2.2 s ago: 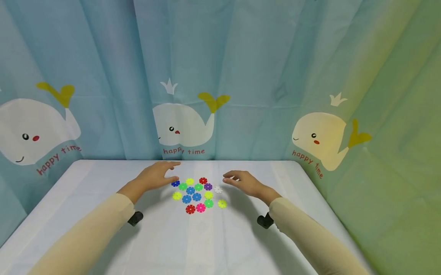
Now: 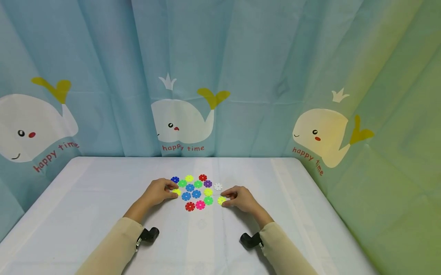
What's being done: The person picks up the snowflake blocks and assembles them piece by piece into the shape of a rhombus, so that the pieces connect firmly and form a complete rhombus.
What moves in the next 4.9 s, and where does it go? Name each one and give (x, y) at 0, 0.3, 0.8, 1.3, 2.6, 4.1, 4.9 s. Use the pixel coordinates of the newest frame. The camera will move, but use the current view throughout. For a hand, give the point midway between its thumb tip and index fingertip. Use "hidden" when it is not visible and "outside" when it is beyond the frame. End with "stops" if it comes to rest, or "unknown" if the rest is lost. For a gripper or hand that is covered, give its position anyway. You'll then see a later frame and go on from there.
yellow snowflake block: (176, 192) (176, 193) (176, 192) (176, 193) (186, 199) (193, 202) (197, 202)
yellow snowflake block: (222, 200) (222, 201) (222, 200) (222, 200) (219, 200) (209, 201) (207, 201)
left hand: (186, 193) (186, 194) (185, 193) (184, 192) (194, 197) (203, 201) (205, 201)
right hand: (230, 200) (230, 201) (230, 200) (230, 199) (229, 200) (218, 202) (217, 202)

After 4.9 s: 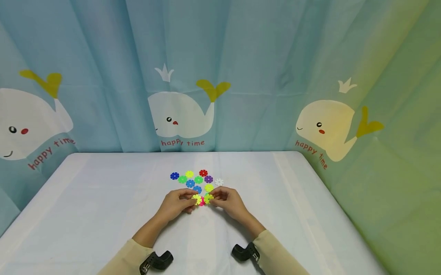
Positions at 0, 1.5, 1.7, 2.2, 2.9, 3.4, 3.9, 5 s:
yellow snowflake block: (208, 199) (205, 202) (204, 202) (204, 203) (204, 202) (203, 203) (202, 203) (199, 199)

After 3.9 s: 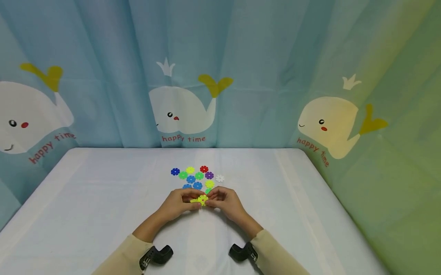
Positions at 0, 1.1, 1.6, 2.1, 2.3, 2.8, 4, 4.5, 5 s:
yellow snowflake block: (196, 201) (192, 197) stops
right hand: (215, 201) (221, 191) (219, 193) stops

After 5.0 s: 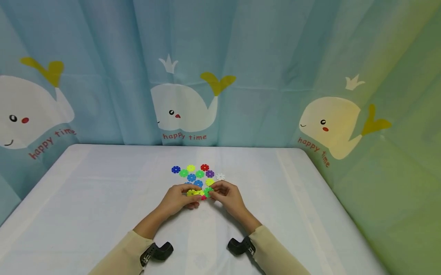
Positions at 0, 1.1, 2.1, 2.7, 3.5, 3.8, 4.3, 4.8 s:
right hand: (218, 191) (217, 192) (214, 195) (214, 194) (214, 194) (225, 183) (230, 173) (228, 177)

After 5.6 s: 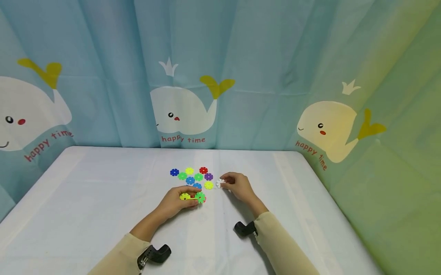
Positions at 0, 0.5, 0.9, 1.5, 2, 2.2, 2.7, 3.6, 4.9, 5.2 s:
yellow snowflake block: (185, 197) (184, 196) (185, 196) (185, 196) (185, 197) (185, 196) (185, 196) (186, 198) hidden (184, 210)
white snowflake block: (219, 183) (216, 191) (212, 194) (210, 194) (209, 195) (208, 196) stops
right hand: (229, 183) (226, 189) (222, 192) (221, 192) (219, 194) (218, 194) (217, 195) stops

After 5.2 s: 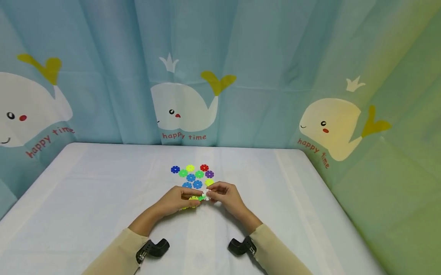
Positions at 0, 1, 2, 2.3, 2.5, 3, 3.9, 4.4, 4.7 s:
green snowflake block: (201, 198) (193, 191) (194, 192) (194, 191) (194, 192) (194, 191) (194, 193) (194, 196) (195, 198)
white snowflake block: (205, 195) (196, 183) (195, 185) (196, 185) (195, 185) (196, 185) (197, 188) (197, 191) (197, 193)
pink snowflake block: (203, 197) (203, 197) (204, 194) (204, 193) (205, 190) (207, 186) (207, 186) (205, 188) (205, 190)
left hand: (211, 198) (204, 185) (204, 185) (204, 185) (204, 185) (205, 186) (205, 187) (206, 190) (206, 193)

